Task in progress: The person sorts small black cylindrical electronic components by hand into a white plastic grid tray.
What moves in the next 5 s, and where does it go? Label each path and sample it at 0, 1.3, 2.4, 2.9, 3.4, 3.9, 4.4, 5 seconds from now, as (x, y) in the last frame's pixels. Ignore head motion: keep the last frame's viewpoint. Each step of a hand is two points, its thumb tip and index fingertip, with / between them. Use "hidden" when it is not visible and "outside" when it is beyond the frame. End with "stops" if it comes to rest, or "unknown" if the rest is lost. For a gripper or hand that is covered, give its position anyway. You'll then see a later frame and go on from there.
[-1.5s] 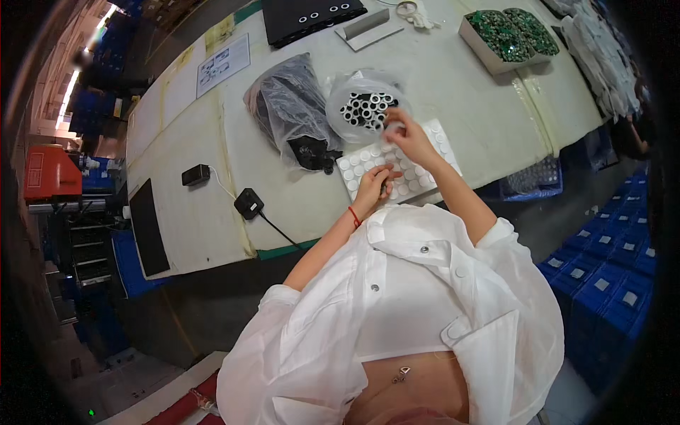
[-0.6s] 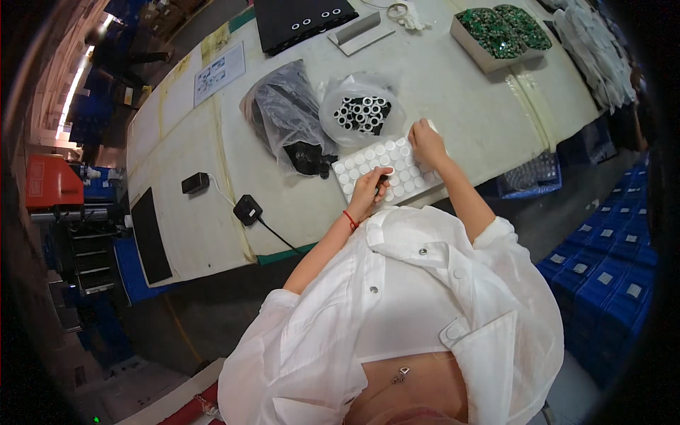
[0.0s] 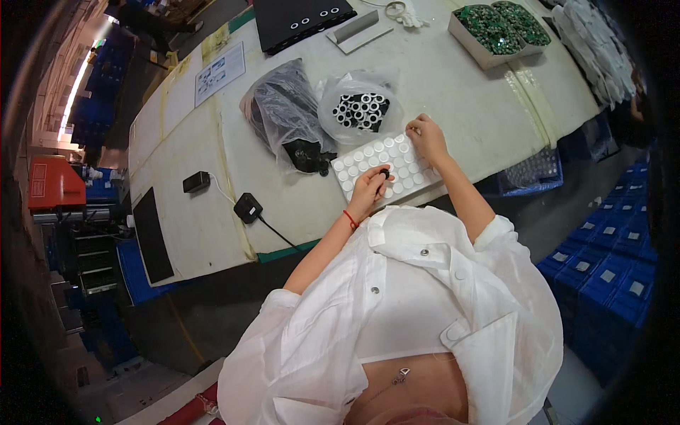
small black disc: hidden hidden (357, 172) (384, 177) stops
left hand: (383, 174)/(389, 168) (383, 174)/(388, 172) (359, 172)/(363, 165) (380, 172)/(387, 170) (379, 173)/(385, 168) (379, 174)/(387, 170) (381, 176)/(389, 169) (385, 177)/(386, 170)
right hand: (411, 131)/(409, 130) (389, 169)/(392, 166) (411, 155)/(411, 154) (402, 160)/(403, 159) (402, 172)/(402, 170) (385, 166)/(389, 165) (385, 165)/(389, 164) (386, 173)/(390, 169)

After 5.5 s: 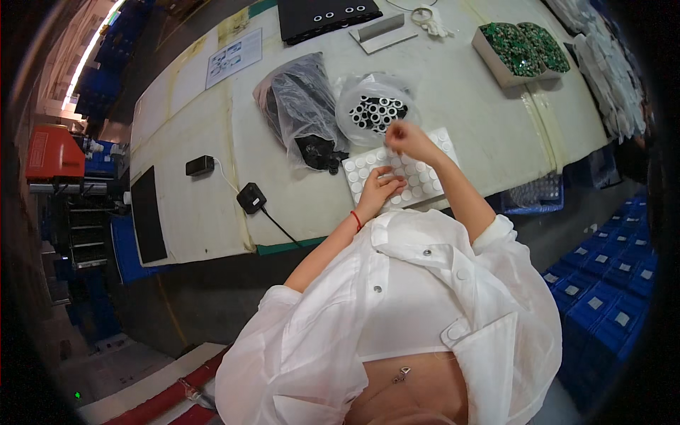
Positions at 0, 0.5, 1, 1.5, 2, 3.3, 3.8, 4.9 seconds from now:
handful of small black discs: hidden hidden hidden hidden (326, 154) (373, 183) (377, 179) (381, 187)
white adhesive ring: hidden hidden hidden hidden hidden hidden (409, 151) (388, 172)
left hand: (394, 181)/(391, 170) (345, 166)/(344, 161) (339, 163)/(332, 150) (339, 166)/(333, 159) (334, 154)/(328, 155) (371, 168)/(380, 168) (387, 174)/(389, 171) (383, 170)/(388, 178)
right hand: (388, 155)/(391, 151) (410, 160)/(412, 158) (408, 159)/(408, 156) (407, 161)/(407, 157) (408, 160)/(407, 156) (409, 153)/(411, 152) (410, 158)/(411, 151) (390, 166)/(392, 165)

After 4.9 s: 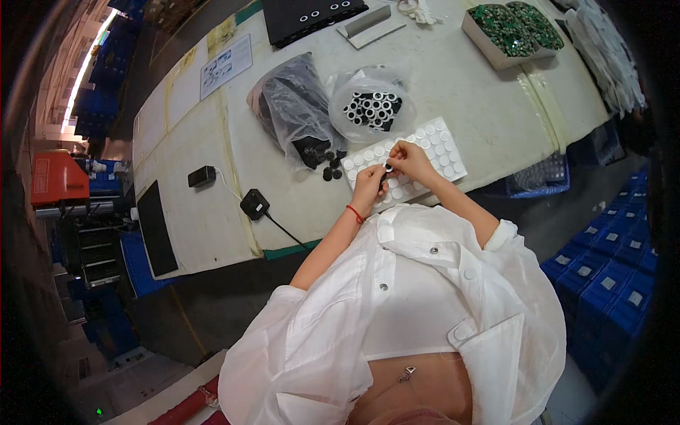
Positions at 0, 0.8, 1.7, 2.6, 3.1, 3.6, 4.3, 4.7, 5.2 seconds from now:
left hand: (383, 165)/(389, 173) (386, 171)/(390, 171) (394, 173)/(402, 172) (385, 165)/(398, 175) (394, 172)/(401, 175) (394, 173)/(401, 178) stops
right hand: (390, 160)/(392, 159) (382, 164)/(383, 156) (437, 136)/(440, 133) (401, 166)/(404, 166) (401, 165)/(404, 164) (403, 169)/(405, 167) (402, 176)/(403, 169) (401, 174)/(396, 167) (405, 168)/(405, 171)

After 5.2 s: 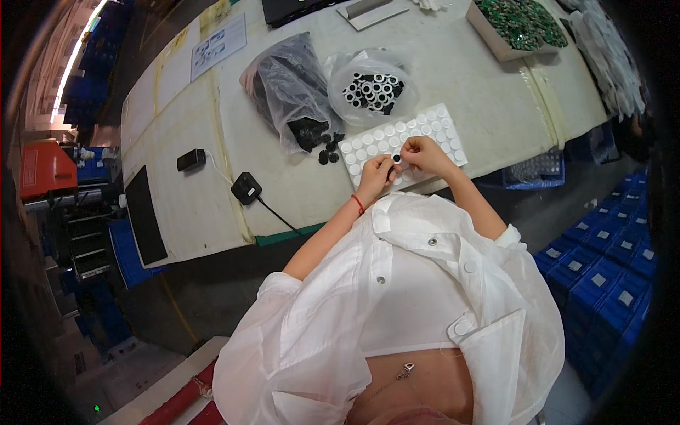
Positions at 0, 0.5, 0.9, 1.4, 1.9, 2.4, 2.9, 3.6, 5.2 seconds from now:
left hand: (392, 160)/(398, 166) (400, 167)/(402, 174) (391, 160)/(400, 157) (390, 160)/(398, 155) (400, 160)/(405, 155) (400, 155)/(405, 157) (399, 156)/(405, 154) (397, 154)/(404, 160) (398, 159)/(398, 151)
right hand: (404, 154)/(403, 156) (404, 160)/(406, 163) (393, 102)/(393, 92) (450, 132)/(449, 131) (442, 134)/(444, 134) (431, 150)/(434, 149) (442, 139)/(444, 135) (405, 154)/(409, 154) (397, 122)/(396, 111)

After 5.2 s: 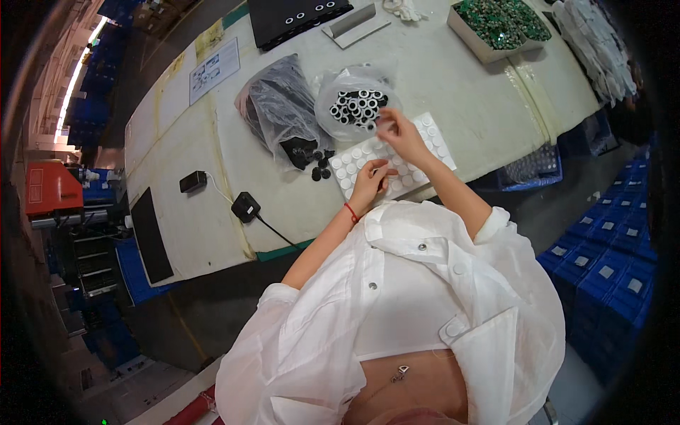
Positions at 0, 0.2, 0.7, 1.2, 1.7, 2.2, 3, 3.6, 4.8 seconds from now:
handful of small black discs: (379, 181) (377, 183) (382, 179) hidden hidden hidden hidden hidden (351, 182)
left hand: (387, 170)/(387, 163) (378, 167)/(385, 161) (384, 166)/(392, 165) (394, 171)/(399, 165) (394, 170)/(398, 168) (395, 171)/(399, 170) (387, 167)/(396, 175) (390, 170)/(396, 171) (353, 169)/(360, 165)
right hand: (382, 134)/(381, 124) (398, 129)/(396, 124) (439, 149)/(441, 143) (440, 143)/(441, 137) (438, 139)/(441, 138) (439, 138)/(440, 138) (394, 162)/(396, 158) (395, 161)/(398, 160) (396, 138)/(393, 136)

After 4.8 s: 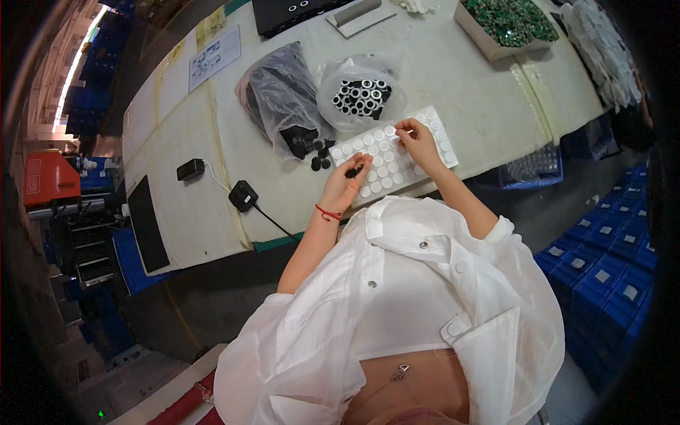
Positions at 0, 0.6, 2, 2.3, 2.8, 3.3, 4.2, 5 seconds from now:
handful of small black discs: (352, 173) (362, 164) hidden hidden hidden (345, 174) (363, 166) (376, 171)
small black disc: (358, 170) (367, 157) (381, 165) (380, 165) (379, 162) hidden hidden hidden
left hand: (354, 160)/(361, 157) (361, 155)/(369, 146) (377, 166)/(386, 164) (377, 169)/(385, 163) (382, 168)/(381, 161) (347, 169)/(347, 160) (360, 163)/(363, 157) (372, 171)/(380, 162)
right hand: (399, 131)/(396, 129) (396, 162)/(397, 162) (385, 159)/(388, 151) (383, 161)/(388, 152) (379, 166)/(383, 159) (373, 129)/(375, 126) (390, 176)/(389, 173) (376, 163)/(381, 162)

